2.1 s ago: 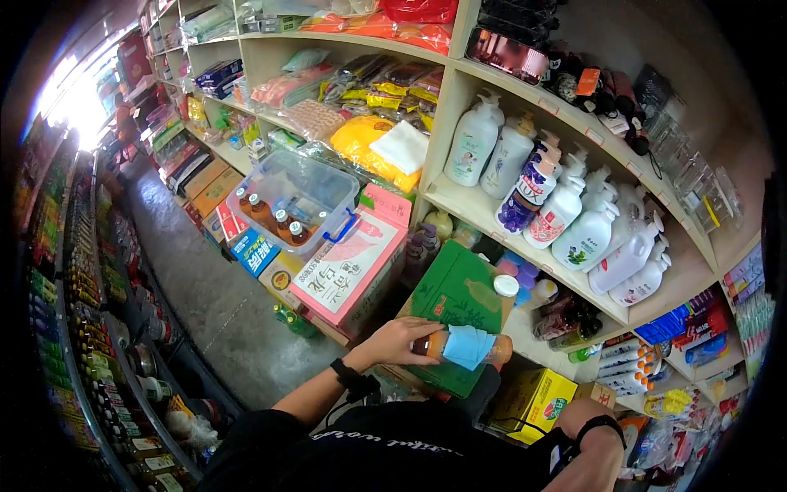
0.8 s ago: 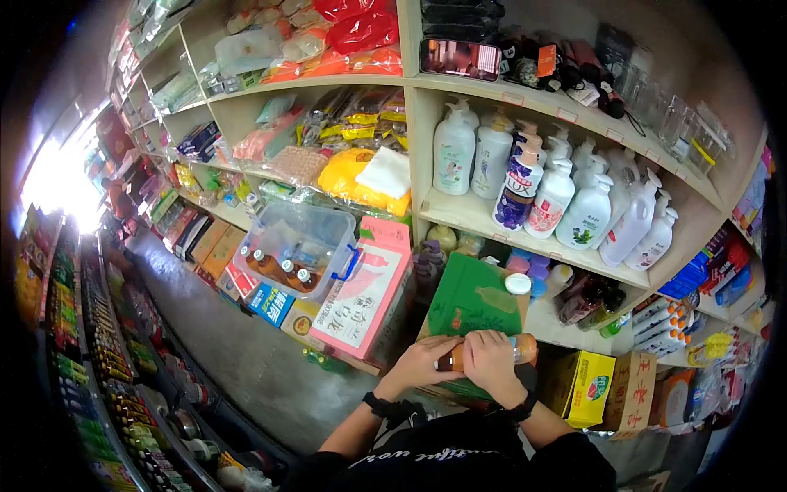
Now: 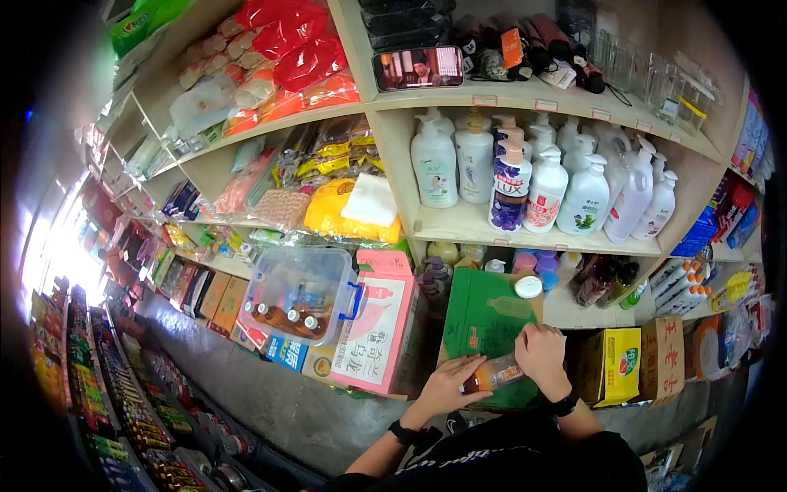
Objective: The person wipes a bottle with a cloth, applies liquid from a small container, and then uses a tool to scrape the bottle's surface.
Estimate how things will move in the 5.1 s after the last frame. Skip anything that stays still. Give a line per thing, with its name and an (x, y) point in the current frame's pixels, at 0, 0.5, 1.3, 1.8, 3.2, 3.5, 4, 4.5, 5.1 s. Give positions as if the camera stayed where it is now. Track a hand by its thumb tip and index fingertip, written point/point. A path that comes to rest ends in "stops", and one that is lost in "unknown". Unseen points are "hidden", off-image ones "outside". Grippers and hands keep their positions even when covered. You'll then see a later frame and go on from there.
right hand: (521, 331)/(526, 336) (521, 337)/(527, 339) (520, 336)/(526, 339) (521, 335)/(526, 337) (520, 331)/(525, 332) (519, 331)/(525, 333) (525, 335)/(529, 337) (528, 339)/(531, 339) (531, 349)/(532, 349)

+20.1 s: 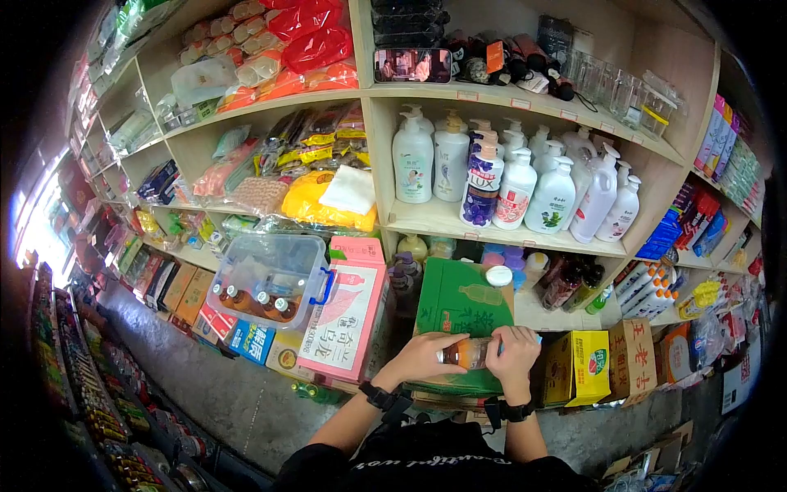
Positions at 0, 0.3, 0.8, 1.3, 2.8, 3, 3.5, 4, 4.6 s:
light blue cloth: (534, 341) (534, 341) (534, 341) (533, 341) (511, 340) (510, 344) (507, 353) (504, 362) hidden

